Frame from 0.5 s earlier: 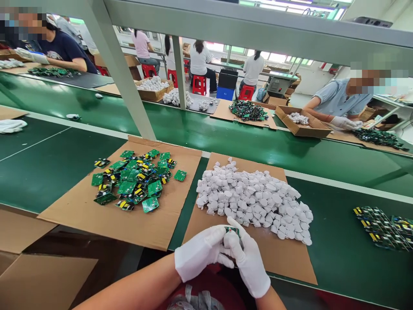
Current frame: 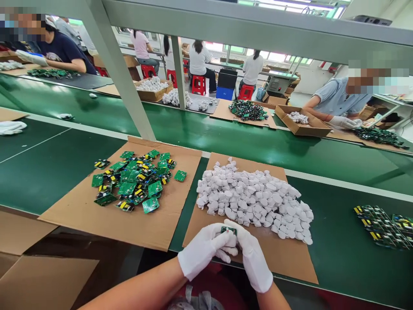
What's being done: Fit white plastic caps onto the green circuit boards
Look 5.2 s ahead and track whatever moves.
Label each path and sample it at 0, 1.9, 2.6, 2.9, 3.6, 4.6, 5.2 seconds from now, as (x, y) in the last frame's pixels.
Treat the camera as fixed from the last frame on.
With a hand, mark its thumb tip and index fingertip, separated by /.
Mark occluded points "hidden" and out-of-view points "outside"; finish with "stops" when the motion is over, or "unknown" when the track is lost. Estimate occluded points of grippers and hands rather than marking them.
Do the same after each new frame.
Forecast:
green circuit board with white cap: (229, 231) (250, 150) (206, 138) (192, 137) stops
green circuit board with yellow component: (180, 176) (180, 176) (180, 176) (180, 176) (205, 201) (226, 229) (226, 230)
left hand: (235, 236)/(238, 239) (229, 162)/(223, 159) (200, 148)/(199, 145) (174, 186)/(185, 173) (205, 195)/(210, 192) (230, 230)/(229, 228) (231, 235)/(231, 222)
right hand: (233, 230)/(225, 221) (258, 213)/(258, 195) (257, 213)/(255, 200) (255, 212)/(252, 202) (245, 208)/(246, 198) (264, 222)/(263, 237) (243, 270)/(248, 239)

